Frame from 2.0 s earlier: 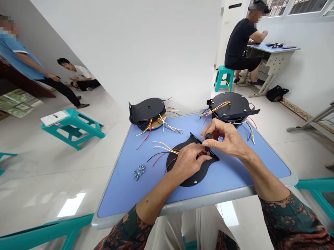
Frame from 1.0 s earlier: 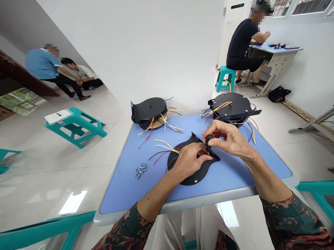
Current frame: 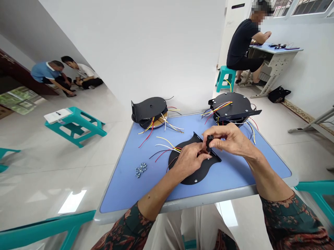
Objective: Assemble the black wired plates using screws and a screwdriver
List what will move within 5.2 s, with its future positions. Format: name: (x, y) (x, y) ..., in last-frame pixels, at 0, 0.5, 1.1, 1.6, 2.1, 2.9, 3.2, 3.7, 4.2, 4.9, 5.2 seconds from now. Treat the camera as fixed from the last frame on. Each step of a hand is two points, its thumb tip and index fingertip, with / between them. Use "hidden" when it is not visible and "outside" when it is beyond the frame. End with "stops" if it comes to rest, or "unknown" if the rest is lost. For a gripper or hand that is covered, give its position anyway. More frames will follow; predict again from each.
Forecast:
black-handled screwdriver: (209, 142) (209, 144) (209, 142) (208, 141) (219, 132) (217, 132) (217, 132) (220, 125) (217, 125) (213, 124) (211, 126)
left hand: (209, 155)/(208, 155) (210, 157)/(209, 156) (209, 155)/(210, 157) (211, 155)/(210, 157) (212, 152)/(210, 149) (135, 167)/(140, 164) (131, 164)/(137, 164) (196, 129)/(197, 130) (194, 136)/(194, 133) stops
right hand: (207, 145)/(206, 144) (208, 145)/(202, 144) (206, 145)/(206, 144) (204, 140)/(203, 141) (221, 120)/(218, 117) (218, 117)/(216, 116) (220, 119)/(214, 116) (227, 114)/(222, 112) (228, 115)/(226, 112) (222, 118)/(221, 115) (219, 122)/(217, 119)

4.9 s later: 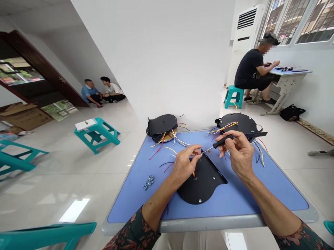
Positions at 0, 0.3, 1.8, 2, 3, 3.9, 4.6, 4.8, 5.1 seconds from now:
black-handled screwdriver: (218, 144) (216, 146) (209, 148) (208, 145) (202, 144) stops
left hand: (199, 155)/(203, 148) (198, 155)/(202, 149) (204, 159)/(205, 158) (204, 156)/(205, 157) (201, 155)/(203, 158) stops
right hand: (227, 139)/(225, 136) (223, 143)/(222, 140) (206, 149)/(205, 148) (203, 148)/(205, 147) (201, 142)/(196, 140) (200, 141)/(197, 139) (200, 143)/(197, 142) stops

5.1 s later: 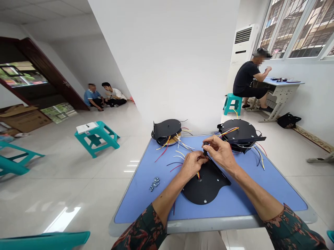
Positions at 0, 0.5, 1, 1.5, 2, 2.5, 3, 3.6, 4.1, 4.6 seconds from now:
black-handled screwdriver: (205, 148) (205, 148) (205, 148) (203, 151) (205, 150) (205, 150) (205, 151) (206, 147) (215, 144) (214, 145)
left hand: (206, 160)/(206, 161) (205, 160)/(205, 161) (205, 160)/(205, 162) (205, 159)/(204, 162) (205, 160)/(205, 162) (205, 160)/(205, 162) (206, 160)/(206, 163) (206, 159)/(208, 161) (161, 164)/(165, 161) (151, 184)/(154, 181)
right hand: (204, 146)/(202, 145) (205, 145)/(202, 144) (205, 146)/(201, 143) (204, 147)/(200, 145) (203, 147)/(205, 146) (203, 147)/(202, 146) (204, 145)/(202, 145) (203, 146)/(205, 146) (216, 136)/(218, 136) (216, 137)/(217, 137)

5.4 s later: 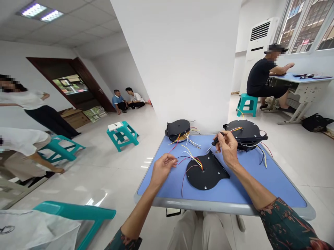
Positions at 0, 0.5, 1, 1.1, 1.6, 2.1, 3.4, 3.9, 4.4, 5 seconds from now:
black-handled screwdriver: (214, 142) (210, 142) (207, 144) (207, 145) (197, 152) (194, 157) (189, 163) (190, 163) (185, 160) (183, 162)
small silver screw: (176, 160) (197, 154) (197, 155) (197, 156) (191, 164) (191, 172) (188, 175) hidden hidden hidden
left hand: (177, 160)/(175, 160) (195, 155)/(196, 150) (196, 156)/(196, 152) (195, 156)/(197, 152) (190, 164)/(192, 162) (189, 171)/(191, 170) (184, 174)/(189, 171) (189, 172)/(190, 175) (188, 172)/(189, 176) (188, 173)/(187, 177)
right hand: (219, 134)/(218, 137) (216, 137)/(215, 137) (213, 139)/(211, 139) (211, 140)/(210, 140) (200, 150)/(198, 150) (194, 156)/(193, 156) (190, 164)/(189, 163) (189, 165)/(189, 163) (183, 160)/(182, 157) (183, 160)/(179, 158)

